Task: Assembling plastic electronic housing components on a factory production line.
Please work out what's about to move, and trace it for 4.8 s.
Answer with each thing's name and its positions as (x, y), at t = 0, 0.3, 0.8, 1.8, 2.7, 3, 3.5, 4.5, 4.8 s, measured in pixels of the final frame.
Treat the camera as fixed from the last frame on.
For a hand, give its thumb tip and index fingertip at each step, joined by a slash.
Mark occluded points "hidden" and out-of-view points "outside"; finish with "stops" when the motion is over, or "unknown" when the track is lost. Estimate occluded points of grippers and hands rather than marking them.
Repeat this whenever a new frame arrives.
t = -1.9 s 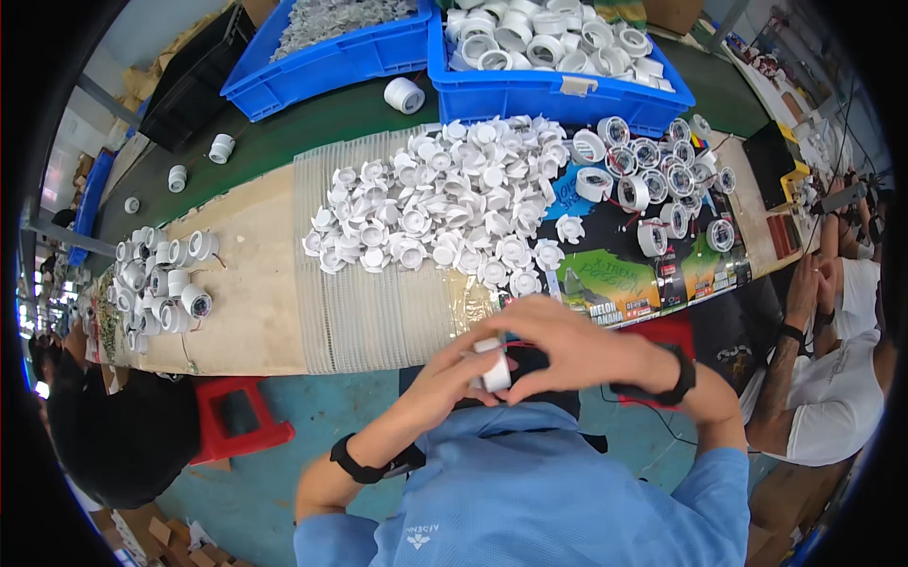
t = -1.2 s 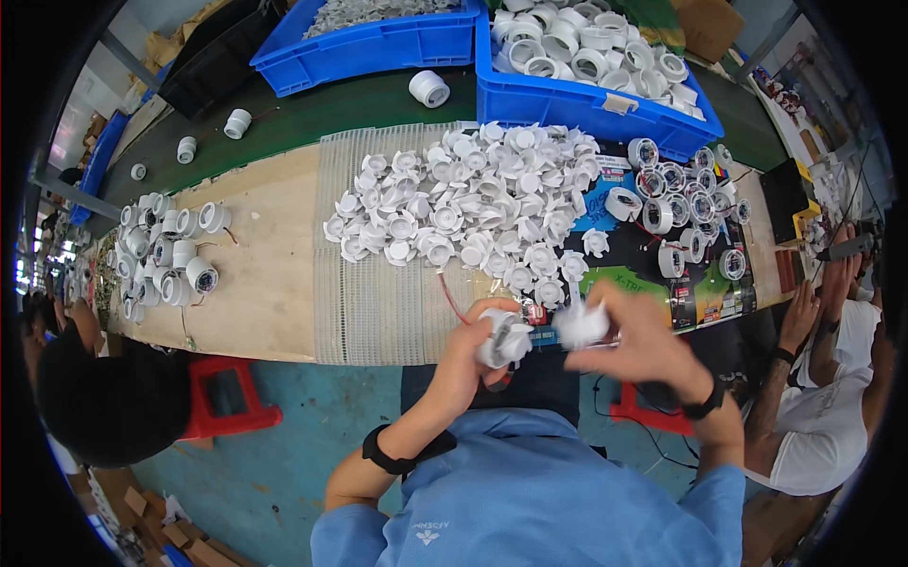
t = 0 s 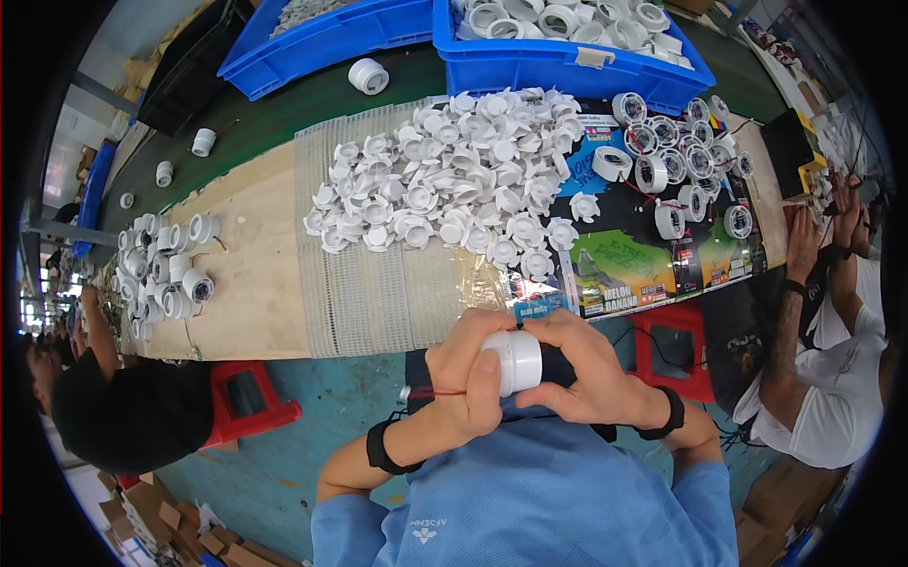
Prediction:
white wired motor base: (495, 364) (473, 312) (483, 361) (374, 58) (283, 127) stops
white housing ring: (525, 359) (501, 301) (494, 340) (379, 64) (296, 114) stops
white wired motor base: (670, 220) (670, 220) (670, 220) (670, 220) (668, 249) (614, 311) (503, 352) (451, 340) (466, 347)
white fan impeller: hidden hidden hidden hidden (384, 256) (387, 284) (477, 355) (455, 366) (468, 355)
left hand: (493, 342)/(510, 322) (448, 279)/(487, 280) (458, 308)/(500, 316) (379, 207)/(368, 194) (394, 266)/(381, 242) (374, 270)/(401, 283) (478, 314)/(513, 287) (441, 340)/(468, 322) (437, 311)/(492, 310)
right hand: (515, 402)/(524, 323) (498, 360)/(522, 289) (495, 381)/(518, 326) (560, 344)/(573, 306) (664, 256)/(680, 221) (609, 343)/(620, 283) (505, 390)/(517, 312) (620, 204)/(617, 186) (624, 173)/(626, 159)

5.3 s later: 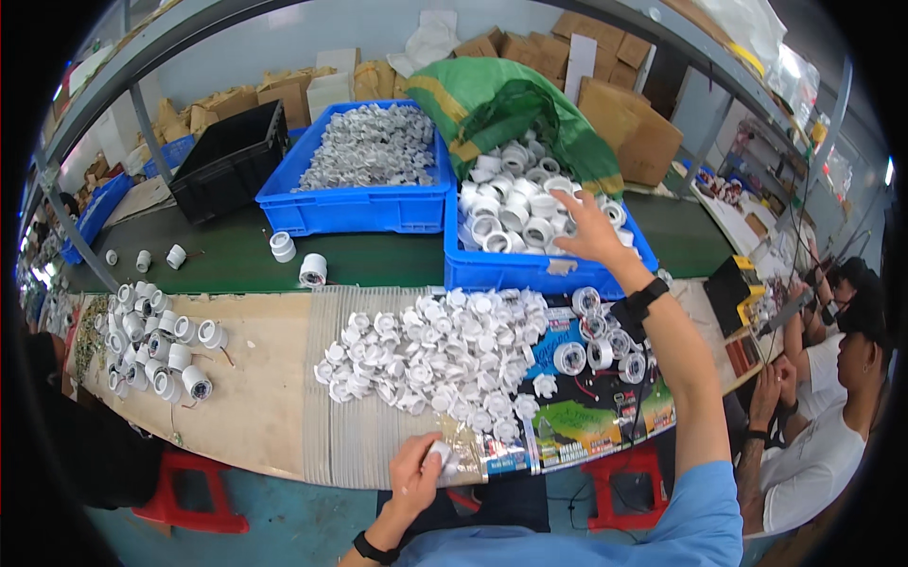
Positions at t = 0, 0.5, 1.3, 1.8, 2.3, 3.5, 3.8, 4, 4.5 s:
handful of white housing rings: hidden hidden (554, 206) (580, 215) (554, 320) stops
left hand: (437, 454)/(437, 439) (450, 462)/(444, 442) (454, 461)/(447, 442) (449, 462)/(448, 443) (450, 461)/(449, 443) (457, 464)/(450, 445) unknown
right hand: (557, 244)/(553, 198) (549, 232)/(544, 195) (563, 214)/(546, 182) (594, 225)/(572, 184) (565, 345)/(545, 301) (514, 249)/(497, 220) (505, 245)/(494, 219) (504, 241)/(492, 225) (518, 244)/(506, 228)

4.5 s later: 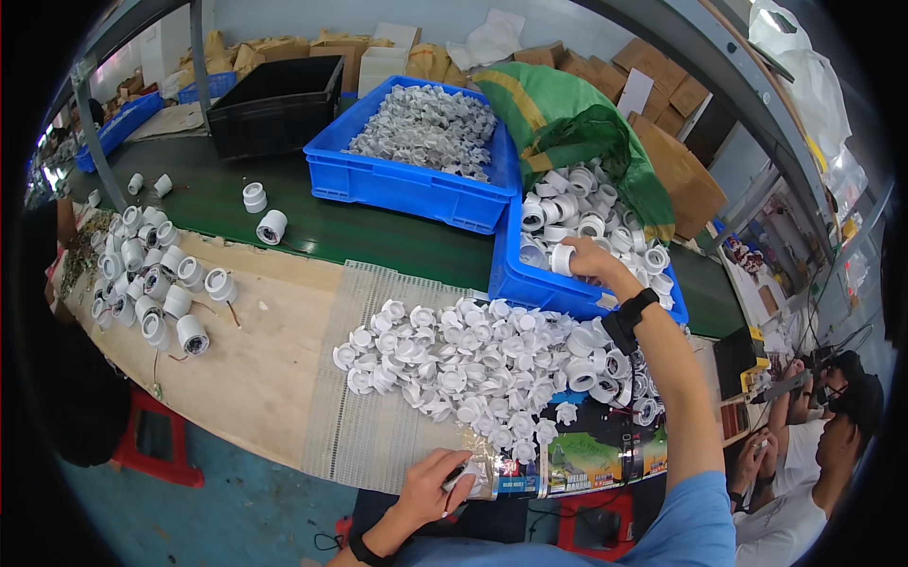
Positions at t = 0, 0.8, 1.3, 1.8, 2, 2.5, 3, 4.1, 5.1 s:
white wired motor base: (463, 479) (458, 480) (465, 477) (522, 481) (526, 490) (521, 516) (520, 499) (536, 483) (498, 343)
white fan impeller: hidden hidden hidden (523, 478) (525, 491) (513, 522) hidden hidden hidden
handful of white housing rings: (565, 258) (584, 235) (551, 356) (557, 360) stops
white housing ring: hidden hidden (557, 387) (567, 393) (552, 454) (535, 475) (535, 501) (545, 469) (507, 340)
left hand: (470, 474)/(469, 456) (469, 472)/(469, 455) (470, 471)/(469, 453) (507, 457)/(527, 451) (509, 465)/(531, 458) (499, 500)/(511, 485) (498, 488)/(497, 477) (475, 447)/(498, 449) (433, 309)/(444, 317)
right hand: (565, 266)/(555, 247) (576, 249)/(581, 224) (562, 372)/(539, 340) (575, 380)/(546, 349) (549, 440)/(540, 406) (521, 489)/(529, 453) (514, 521)/(521, 481) (491, 503)/(534, 465) (574, 450)/(592, 426)

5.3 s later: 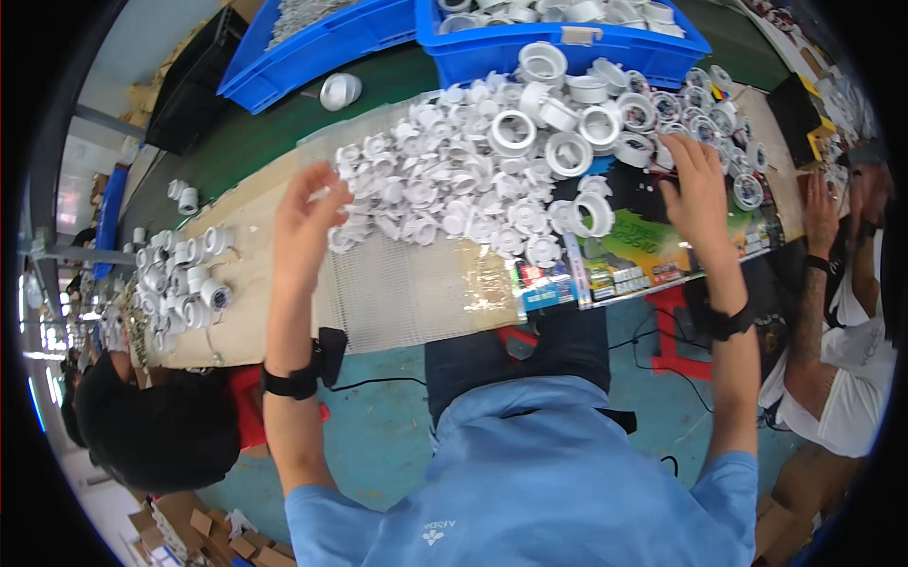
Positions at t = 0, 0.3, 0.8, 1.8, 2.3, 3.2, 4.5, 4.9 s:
white wired motor base: hidden hidden (705, 146) (513, 338) (503, 315) (507, 325) (501, 344) (513, 309)
white fan impeller: hidden (337, 238) (312, 243) (410, 302) (492, 346) (529, 335) hidden hidden
white housing ring: (590, 215) (590, 215) (590, 215) (590, 215) (595, 213) (564, 327) (512, 318) (527, 281)
left hand: (329, 182)/(330, 175) (347, 252)/(326, 232) (306, 240)/(306, 229) (490, 289)/(541, 275) (480, 299)/(502, 298) (507, 317)/(518, 297) (440, 294)/(502, 298) (532, 317)/(500, 256)
right hand: (668, 183)/(664, 140) (670, 171)/(658, 130) (707, 155)/(704, 117) (530, 381)/(522, 307) (601, 245)/(602, 216) (551, 370)/(561, 295) (506, 365)/(530, 299) (523, 338)/(545, 269)

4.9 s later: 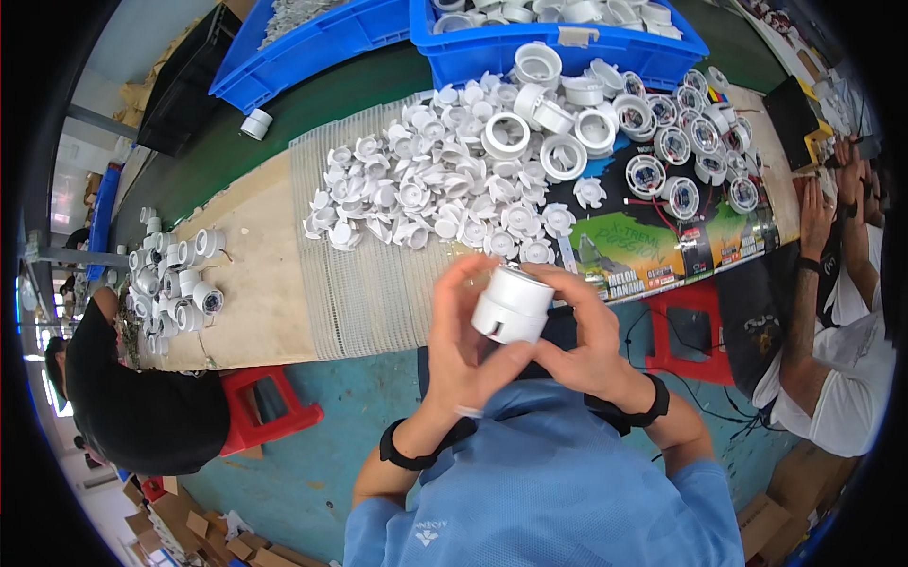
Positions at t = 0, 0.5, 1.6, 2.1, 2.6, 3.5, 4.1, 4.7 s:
white wired motor base: (505, 319) (353, 101) (285, 82) stops
white housing ring: (519, 291) (357, 86) (305, 77) stops
white wired motor base: (680, 197) (680, 197) (582, 302) (503, 337) (503, 337) (492, 337) (490, 347) (504, 387)
white fan impeller: hidden hidden (419, 299) (481, 344) (484, 336) hidden hidden hidden
white housing ring: (563, 157) (563, 157) (563, 157) (563, 157) (563, 157) (533, 343) (534, 340) (533, 377)
left hand: (524, 324)/(492, 261) (353, 141)/(326, 131) (406, 270)/(428, 291) (476, 298)/(515, 271) (497, 324)/(510, 279) (489, 297)/(510, 299) (488, 323)/(506, 305) (504, 369)/(517, 330)
right hand: (516, 343)/(538, 274) (571, 320)/(585, 272) (581, 341)/(595, 254) (508, 379)/(513, 300) (518, 365)/(511, 293) (529, 377)/(530, 307) (537, 378)/(537, 311) (526, 413)/(534, 341)

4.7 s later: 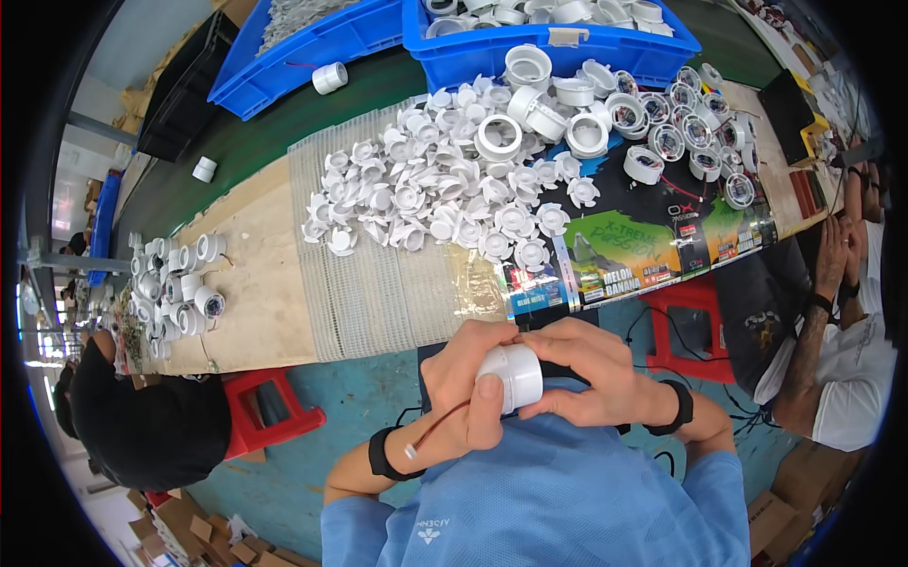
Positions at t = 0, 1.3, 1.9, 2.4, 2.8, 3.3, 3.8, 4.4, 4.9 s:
white wired motor base: (495, 383) (447, 240) (314, 90) stops
white housing ring: (525, 374) (461, 217) (268, 112) stops
white wired motor base: (643, 164) (643, 164) (643, 164) (651, 176) (537, 304) (518, 298) (513, 329) (472, 309) (490, 305)
white fan impeller: hidden hidden (340, 206) (384, 255) (489, 311) (496, 301) (492, 315) (487, 333) (517, 303)
white housing ring: (587, 135) (587, 135) (587, 135) (587, 135) (587, 135) (587, 135) (587, 135) (594, 138) (552, 304)
left hand: (498, 367)/(510, 329) (413, 205)/(452, 203) (344, 215)/(335, 187) (366, 245)/(385, 230) (485, 273)/(518, 260) (493, 264)/(526, 246) (498, 305)/(521, 261) (487, 314)/(487, 280) (478, 280)/(505, 269)
right hand: (522, 411)/(528, 339) (520, 325)/(543, 255) (649, 208)/(667, 181) (641, 185)/(654, 152) (536, 344)/(544, 262) (517, 333)/(525, 265) (517, 363)/(521, 292) (596, 171)/(606, 150) (554, 328)/(566, 269)

